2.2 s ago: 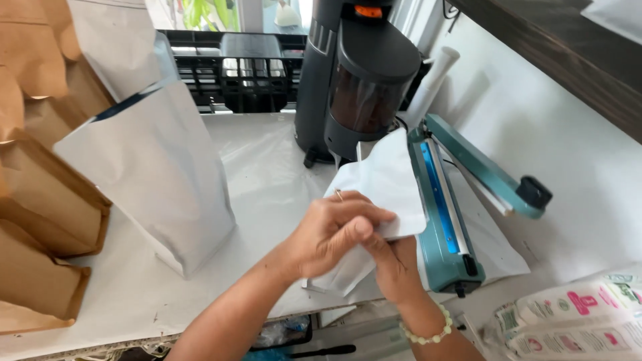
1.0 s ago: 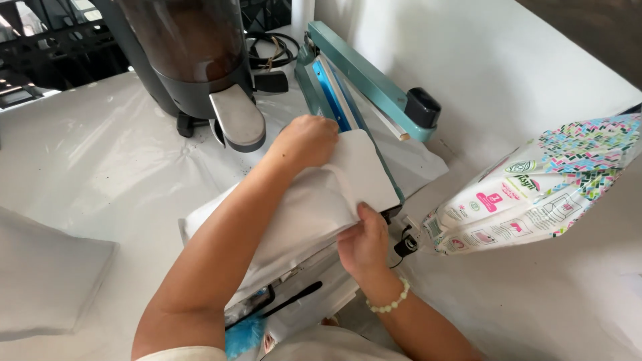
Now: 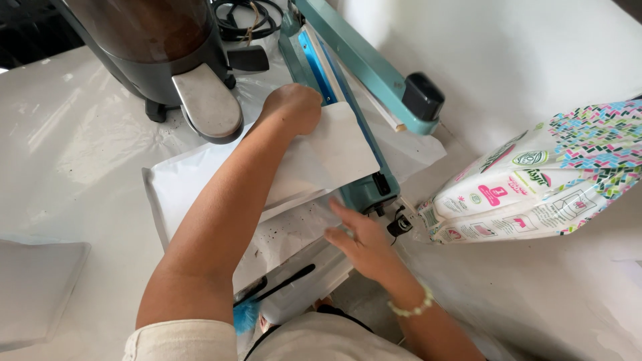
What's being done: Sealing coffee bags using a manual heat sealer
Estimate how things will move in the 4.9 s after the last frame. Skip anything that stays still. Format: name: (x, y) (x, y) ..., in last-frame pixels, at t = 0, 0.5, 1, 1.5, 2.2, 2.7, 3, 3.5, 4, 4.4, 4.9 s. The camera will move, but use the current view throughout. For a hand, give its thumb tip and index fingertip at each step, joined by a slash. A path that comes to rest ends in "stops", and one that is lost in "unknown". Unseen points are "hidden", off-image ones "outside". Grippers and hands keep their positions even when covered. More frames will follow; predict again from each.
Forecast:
teal heat sealer lever arm: (366, 58) (367, 64) (353, 81) (349, 84) (350, 88) (351, 87) (353, 88) (349, 91) (345, 85) stops
left hand: (302, 115)/(308, 119) (301, 111)/(310, 116) (307, 107)/(308, 113) (310, 105)/(309, 115) (311, 107)/(315, 115) (316, 106)/(320, 117) (315, 105)/(320, 115) (316, 106)/(321, 116) (317, 109)/(314, 119) stops
right hand: (331, 224)/(327, 203) (402, 76)/(406, 87) (380, 120)/(390, 135) (378, 137)/(390, 152) (380, 144)/(394, 157) (382, 144)/(394, 155) (380, 145)/(393, 157) (377, 148)/(391, 160) stops

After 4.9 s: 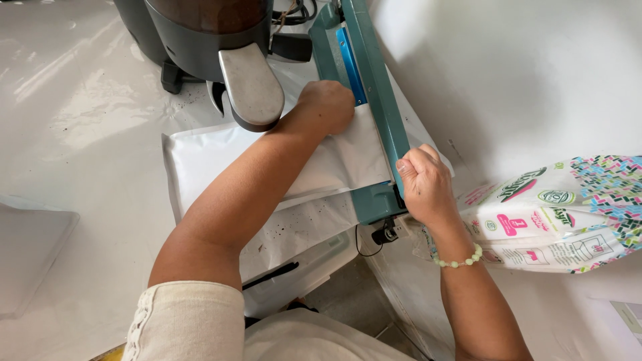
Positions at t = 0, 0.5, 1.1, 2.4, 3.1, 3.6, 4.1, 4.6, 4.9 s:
white coffee bag: (279, 158) (278, 159) (274, 186) (76, 231) (163, 259) (151, 247) (104, 185) outside outside
white coffee bag: (32, 256) (32, 256) (32, 256) (32, 256) (32, 256) (32, 256) outside outside outside
teal heat sealer lever arm: (378, 92) (383, 88) (409, 78) stops
left hand: (336, 111)/(333, 119) (333, 109)/(330, 117) (341, 127)/(335, 135) outside (98, 111)/(120, 70) outside unknown
right hand: (401, 158)/(409, 175) (401, 155)/(410, 162) (395, 236)/(414, 196) (115, 167)/(144, 106) (143, 247)/(72, 169) (123, 197)/(119, 182) (109, 110)/(123, 101) outside outside

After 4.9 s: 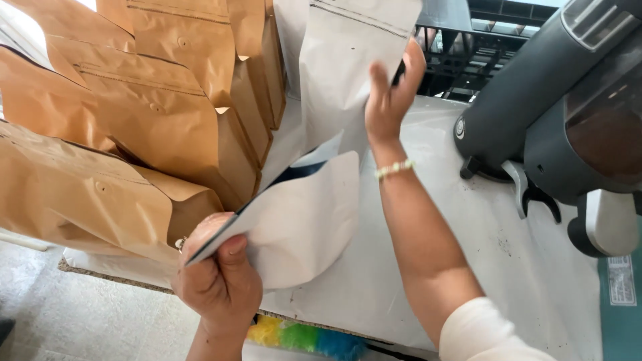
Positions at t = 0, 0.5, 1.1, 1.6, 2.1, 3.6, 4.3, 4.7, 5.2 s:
white coffee bag: (346, 65) (330, 65) (325, 70) stops
white coffee bag: (296, 221) (304, 222) (313, 208) (471, 222) (494, 218) (487, 233) (498, 248) (496, 264) (493, 247)
left hand: (231, 242)/(230, 229) (242, 234)/(244, 228) (253, 218)/(263, 211) (426, 201)/(421, 205) (502, 253)/(448, 188) (492, 232)/(473, 214) (511, 239)/(482, 245) (495, 246)/(496, 237) (487, 225)/(474, 234)
right hand: (377, 71)/(409, 59) (325, 126)/(367, 89) (355, 139)/(364, 112) (506, 211)/(530, 186) (495, 234)/(530, 208) (501, 224)/(535, 192) (515, 230)/(543, 202) (497, 240)/(521, 226) (521, 230)/(530, 227)

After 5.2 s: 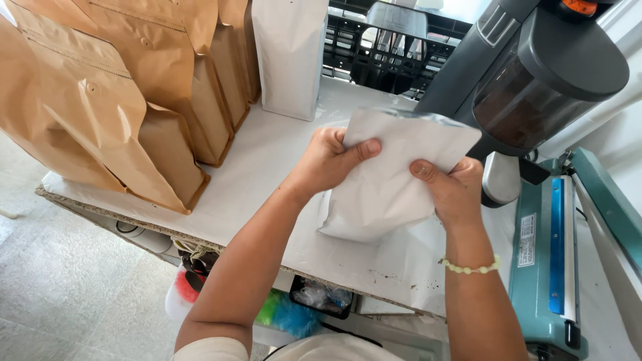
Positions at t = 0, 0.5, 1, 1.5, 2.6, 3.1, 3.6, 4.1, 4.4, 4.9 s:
white coffee bag: (391, 175) (389, 175) (376, 166) (383, 172) (459, 239) (480, 272) (455, 247) (452, 242) (446, 239) (453, 235)
teal heat sealer lever arm: (614, 206) (614, 206) (614, 206) (614, 206) (614, 206) (614, 206) (614, 206) (614, 206) (614, 206) (628, 231)
left hand: (380, 149)/(372, 158) (387, 151)/(368, 158) (389, 182)/(382, 164) (382, 148)/(367, 115) (455, 187)/(431, 194) (579, 266)/(561, 267) (522, 236)/(511, 239) (530, 231)/(529, 241) (525, 228)/(528, 239) (530, 230)/(527, 234)
right hand: (407, 157)/(415, 157) (405, 150)/(416, 145) (359, 211)/(388, 167) (401, 173)/(400, 156) (476, 274)/(478, 292) (529, 336)/(522, 317) (520, 291)/(510, 307) (517, 287)/(507, 289) (519, 288)/(503, 294) outside

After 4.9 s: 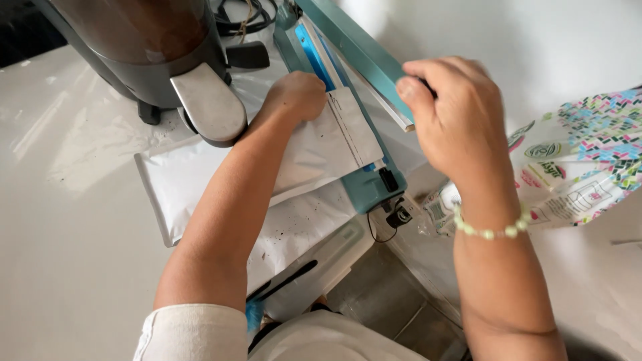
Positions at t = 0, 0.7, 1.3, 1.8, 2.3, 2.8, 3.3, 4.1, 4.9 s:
white coffee bag: (263, 160) (263, 162) (264, 160) (265, 159) (269, 164) (269, 162) (269, 163) (268, 161) (250, 212)
teal heat sealer lever arm: (361, 50) (355, 75) (353, 78) (355, 82) (349, 81) (349, 80) (348, 81) (353, 64) (373, 55)
left hand: (311, 101)/(315, 103) (310, 98)/(317, 106) (315, 97)/(321, 105) (317, 102)/(324, 104) (322, 100)/(321, 109) (322, 99)/(321, 110) (321, 98)/(321, 108) (314, 101)/(316, 109) (290, 140)/(284, 152)
right hand: (413, 82)/(412, 78) (403, 126)/(385, 119) (400, 135)/(382, 126) (385, 136)/(381, 114) (373, 140)/(380, 110) (373, 140)/(380, 111) (374, 140)/(380, 112) (390, 122)/(389, 97) (366, 194)/(366, 196)

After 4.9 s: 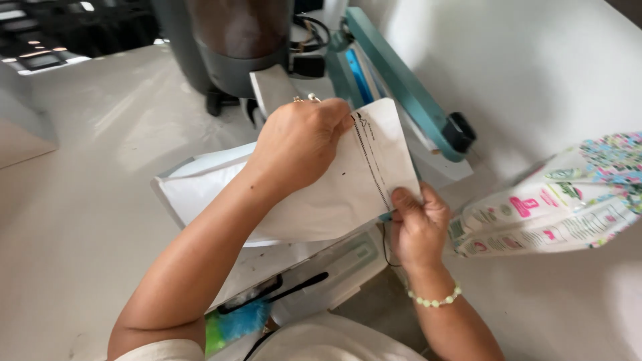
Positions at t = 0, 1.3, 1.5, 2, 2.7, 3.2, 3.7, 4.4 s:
white coffee bag: (296, 183) (153, 201) (177, 188) (201, 172) (346, 202) (326, 171) (311, 162) (308, 155)
left hand: (343, 123)/(336, 133) (164, 232)/(172, 178) (115, 128)/(16, 58) (144, 116)/(154, 133) (393, 151)/(387, 161) (367, 117)/(364, 127) (357, 107)/(357, 116) (357, 103)/(361, 116)
right hand: (396, 185)/(395, 187) (193, 189)/(200, 171) (199, 155)/(194, 136) (247, 163)/(239, 152) (412, 224)/(402, 199) (386, 175)/(383, 178) (374, 162)/(367, 161) (374, 198)/(379, 172)

